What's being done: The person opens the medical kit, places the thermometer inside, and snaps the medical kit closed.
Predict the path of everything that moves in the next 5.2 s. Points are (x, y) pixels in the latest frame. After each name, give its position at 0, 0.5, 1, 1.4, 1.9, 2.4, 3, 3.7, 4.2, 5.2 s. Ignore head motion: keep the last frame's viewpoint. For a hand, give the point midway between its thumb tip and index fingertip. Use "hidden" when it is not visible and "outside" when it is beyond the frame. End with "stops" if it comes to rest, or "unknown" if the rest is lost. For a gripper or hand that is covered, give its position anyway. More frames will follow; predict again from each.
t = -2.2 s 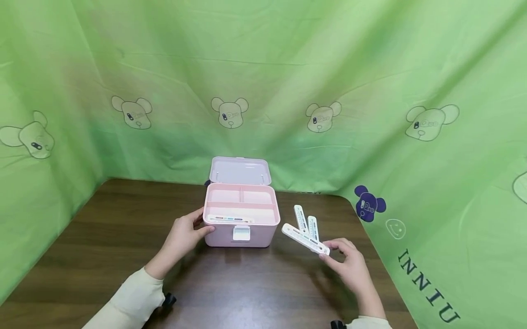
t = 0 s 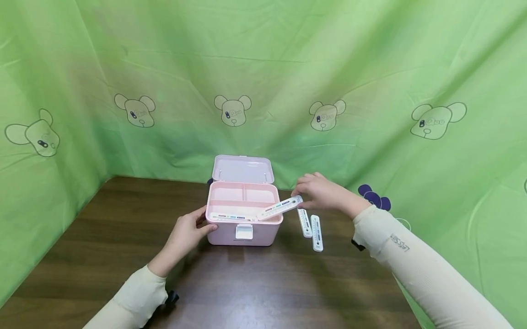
white thermometer case: (279, 208) (267, 205) (254, 206) (247, 208) (242, 209) (237, 210) (233, 210) stops
right hand: (309, 204) (298, 202) (285, 205) (280, 208) (275, 209) (271, 210) (269, 211) (281, 208) (299, 203) (334, 216)

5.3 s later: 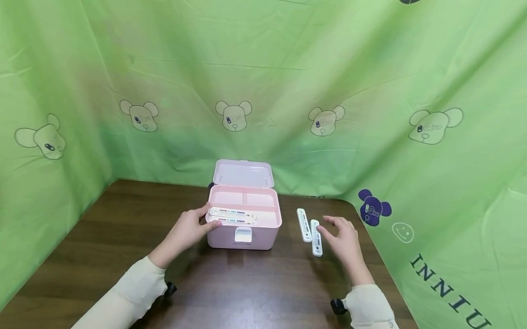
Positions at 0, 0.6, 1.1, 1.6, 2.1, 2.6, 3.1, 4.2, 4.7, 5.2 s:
white thermometer case: (316, 238) (316, 238) (319, 235) (320, 235) (320, 235) (325, 234) (327, 219) (320, 205) (308, 206) (292, 209)
right hand: (335, 223) (336, 243) (332, 250) (331, 252) (332, 253) (343, 250) (350, 236) (349, 218) (336, 214) (320, 210)

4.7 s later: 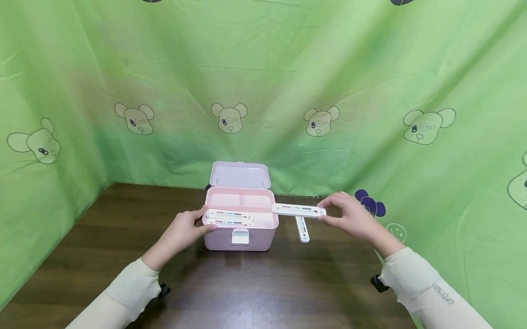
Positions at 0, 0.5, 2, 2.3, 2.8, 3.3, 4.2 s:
white thermometer case: (299, 210) (284, 212) (262, 214) (256, 215) (248, 217) (241, 218) (230, 219)
right hand: (332, 214) (316, 211) (292, 209) (287, 210) (281, 214) (275, 215) (265, 219)

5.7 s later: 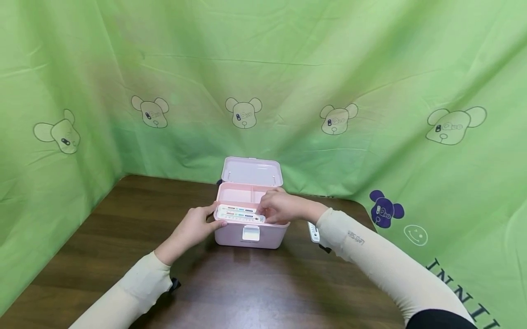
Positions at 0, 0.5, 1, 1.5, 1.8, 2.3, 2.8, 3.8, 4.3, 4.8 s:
white thermometer case: (314, 231) (314, 231) (314, 231) (314, 231) (314, 231) (316, 224) (316, 224) (322, 202) (313, 202) (299, 206)
right hand: (276, 220) (290, 214) (311, 205) (327, 214) (332, 220) (329, 236) (329, 242) (347, 215) (340, 209) (327, 209)

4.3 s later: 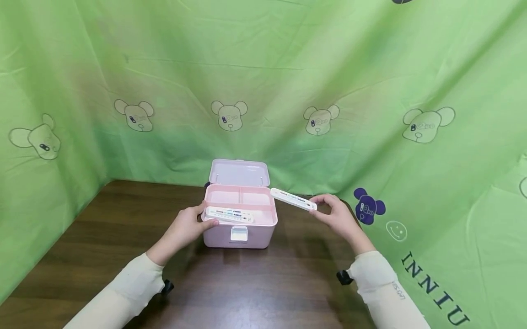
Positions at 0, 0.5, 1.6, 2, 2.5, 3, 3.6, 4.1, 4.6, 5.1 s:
white thermometer case: (294, 200) (280, 205) (272, 206) (262, 205) (254, 203) (245, 204) (233, 207) (231, 210) stops
right hand: (324, 207) (311, 207) (301, 204) (291, 203) (284, 202) (275, 201) (266, 208) stops

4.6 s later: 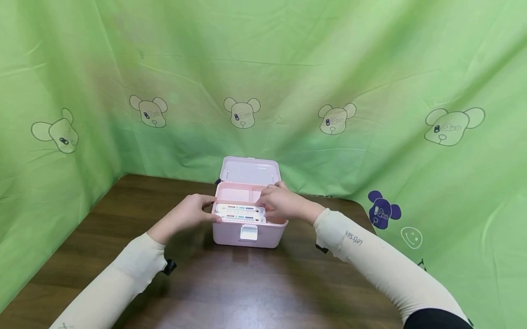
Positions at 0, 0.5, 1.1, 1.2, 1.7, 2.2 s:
left hand: (236, 210) (234, 207) (233, 200) (233, 198) (231, 182) (235, 178)
right hand: (275, 211) (276, 211) (279, 204) (283, 200) (297, 185) (293, 184)

